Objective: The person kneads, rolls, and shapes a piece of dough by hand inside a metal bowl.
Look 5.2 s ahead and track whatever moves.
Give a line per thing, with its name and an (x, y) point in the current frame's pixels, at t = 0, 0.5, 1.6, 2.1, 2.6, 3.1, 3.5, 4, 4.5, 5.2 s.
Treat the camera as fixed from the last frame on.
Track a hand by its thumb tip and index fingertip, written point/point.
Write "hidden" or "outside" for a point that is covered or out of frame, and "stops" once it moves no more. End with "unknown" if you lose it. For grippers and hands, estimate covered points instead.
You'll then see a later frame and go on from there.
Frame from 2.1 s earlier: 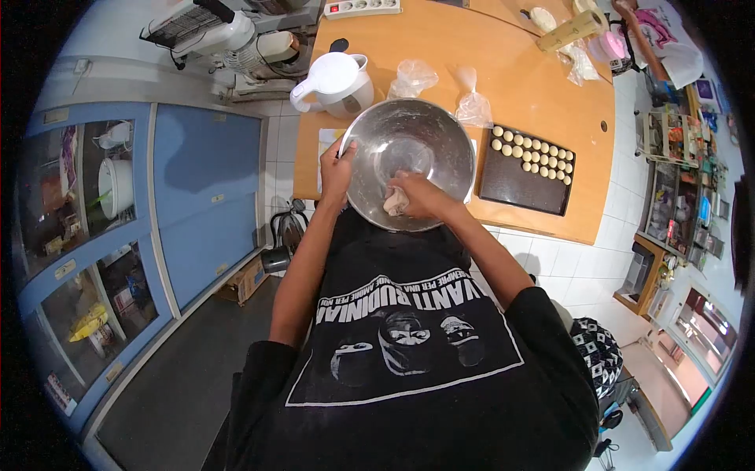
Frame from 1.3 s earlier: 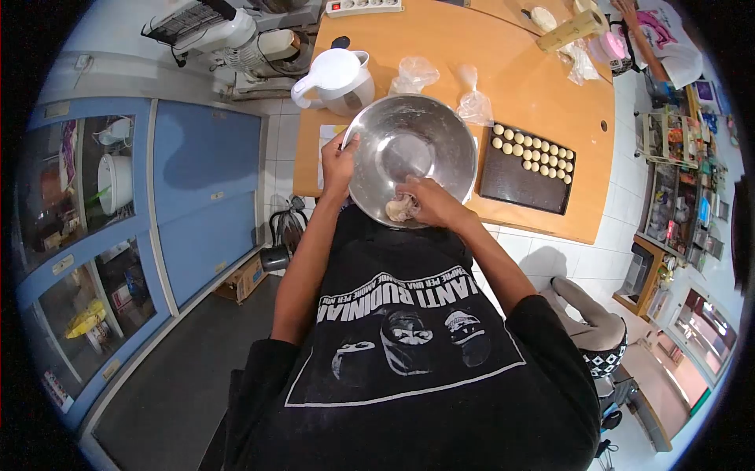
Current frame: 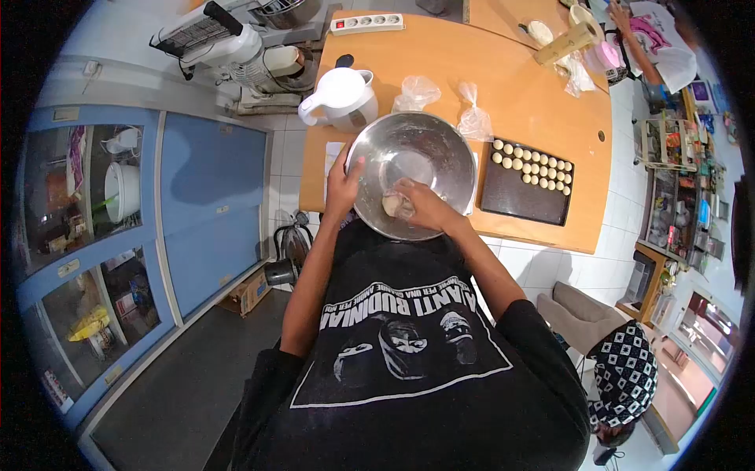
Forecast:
pale lump of dough: (393, 205) (421, 170) (390, 174) (388, 165) (380, 176) (408, 187) (386, 161) (400, 211) (418, 146) (411, 167)
left hand: (362, 157)/(357, 140) (358, 164)/(355, 145) (351, 159)/(347, 142) (353, 155)/(349, 143) (355, 155)/(350, 140) (357, 155)/(353, 142) (359, 154)/(357, 141) (362, 149)/(362, 133) (373, 136)/(373, 122) (373, 136)/(373, 124)
right hand: (398, 214)/(390, 191) (424, 180)/(431, 157) (400, 183)/(393, 165) (392, 182)/(388, 155) (390, 193)/(376, 178) (424, 192)/(416, 171) (388, 178)/(384, 154) (408, 217)/(395, 204) (432, 167)/(413, 145) (417, 178)/(414, 158)

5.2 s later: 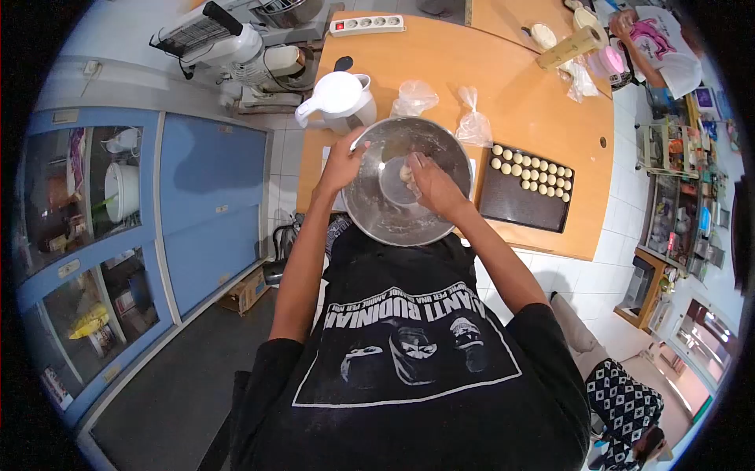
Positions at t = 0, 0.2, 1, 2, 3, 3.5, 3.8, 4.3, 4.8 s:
pale lump of dough: (407, 174) (397, 160) (417, 171) (391, 209) (375, 190) (407, 189) (403, 184) (407, 183) (408, 174)
right hand: (413, 185)/(410, 165) (404, 175)/(401, 150) (424, 183)/(415, 164) (402, 216)/(387, 199) (372, 194)/(372, 173) (397, 188)/(395, 181) (395, 182)/(390, 170) (418, 153)/(402, 160) (408, 173)/(408, 159)

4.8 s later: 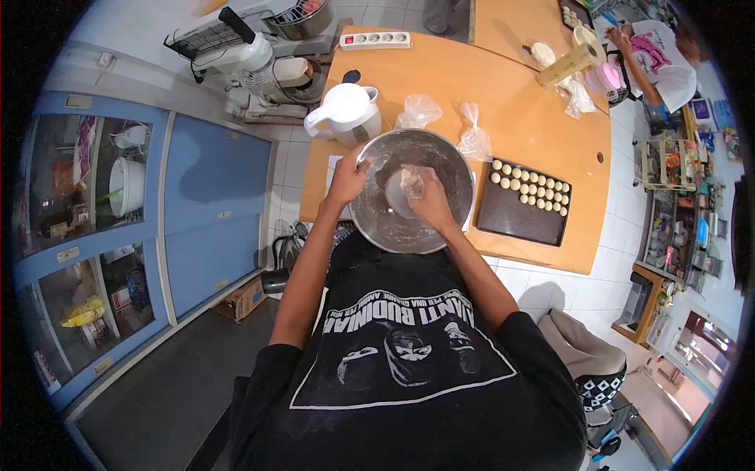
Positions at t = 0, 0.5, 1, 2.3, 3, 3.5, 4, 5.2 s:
large stainless steel mixing bowl: (410, 191) (411, 190) (412, 190) (422, 193) (425, 188) (425, 184) stops
pale lump of dough: (410, 184) (415, 197) (415, 189) (396, 220) (384, 187) (419, 218) (387, 185) (427, 181)
left hand: (371, 160)/(370, 143) (371, 160)/(371, 143) (361, 191)/(356, 176) (370, 168)/(371, 157) (374, 168)/(377, 160) (376, 162)/(377, 149) (371, 154)/(378, 147) (373, 149)/(377, 143)
right hand: (411, 183)/(411, 169) (423, 169)/(411, 177) (424, 175)/(416, 177) (403, 225)/(400, 206) (391, 198)/(389, 175) (426, 226)/(418, 210) (395, 203)/(388, 193) (431, 161)/(420, 163)

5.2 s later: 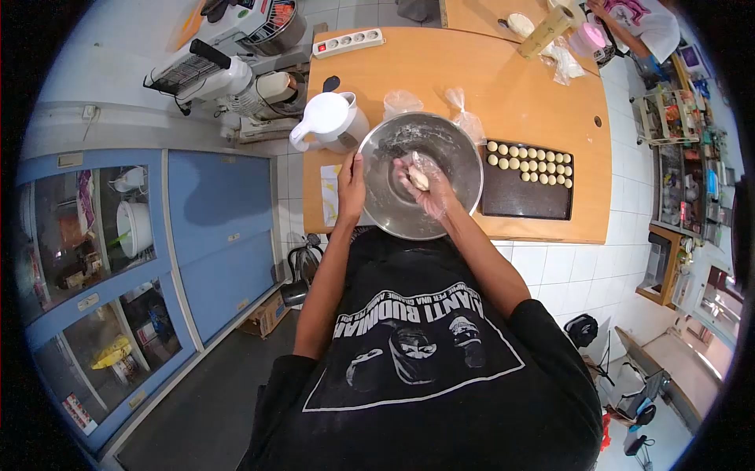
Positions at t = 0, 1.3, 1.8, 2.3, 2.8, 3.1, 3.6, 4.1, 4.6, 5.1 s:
pale lump of dough: (418, 178) (397, 191) (399, 210) (386, 187) (384, 205) (404, 219) (379, 194) (380, 203) (382, 187) (382, 201)
left hand: (358, 155)/(362, 148) (371, 154)/(374, 145) (364, 161)/(368, 152) (366, 164)/(374, 157) (363, 172)/(365, 162) (364, 161)/(365, 148) (362, 159)/(365, 150) (369, 165)/(372, 157) (361, 159)/(365, 154) (356, 162)/(362, 157)
right hand: (418, 156)/(408, 161) (397, 197)/(401, 175) (411, 213)/(404, 187) (396, 185)/(387, 167) (390, 217)/(386, 187) (412, 235)/(395, 215) (389, 205)/(384, 179) (386, 213)/(382, 192) (385, 197)/(385, 175) (379, 201)/(379, 189)

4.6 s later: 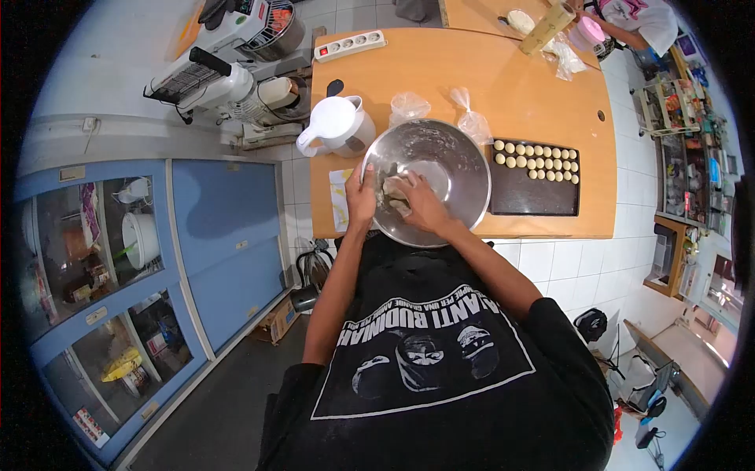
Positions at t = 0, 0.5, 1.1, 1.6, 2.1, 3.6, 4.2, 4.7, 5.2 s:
pale lump of dough: (393, 191) (393, 205) (419, 190) (389, 194) (408, 198) (410, 198) (433, 180) (420, 196) (404, 197)
right hand: (397, 201)/(396, 179) (391, 205)/(389, 192) (403, 175)/(404, 184) (387, 207)/(386, 181) (406, 175)/(397, 184) (407, 181)/(398, 179) (427, 169)/(426, 169) (419, 203)/(416, 177) (389, 190)/(393, 158)

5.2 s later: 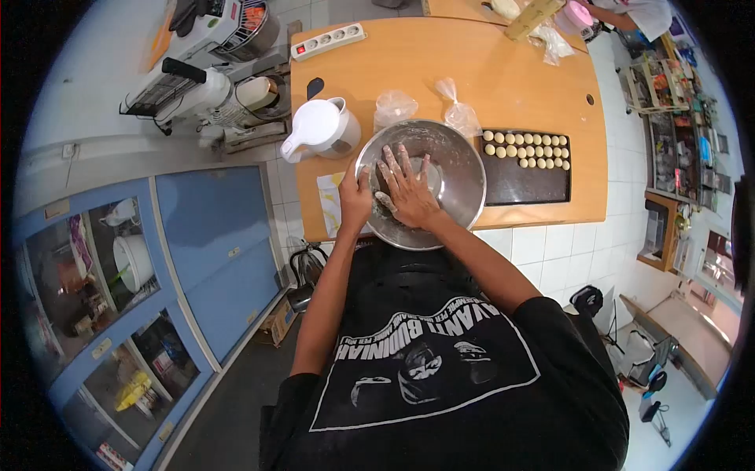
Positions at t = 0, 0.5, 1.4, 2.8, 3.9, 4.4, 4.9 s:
large stainless steel mixing bowl: (420, 184) (420, 184) (420, 191) (417, 192) stops
pale lump of dough: (396, 200) (410, 193) (434, 179) (408, 204) (423, 185) (410, 196) (421, 184)
right hand: (380, 194)/(382, 161) (382, 189)/(382, 162) (440, 193)/(448, 172) (414, 215)/(408, 186) (424, 196)/(420, 170) (411, 212)/(413, 189) (412, 197)/(416, 168)

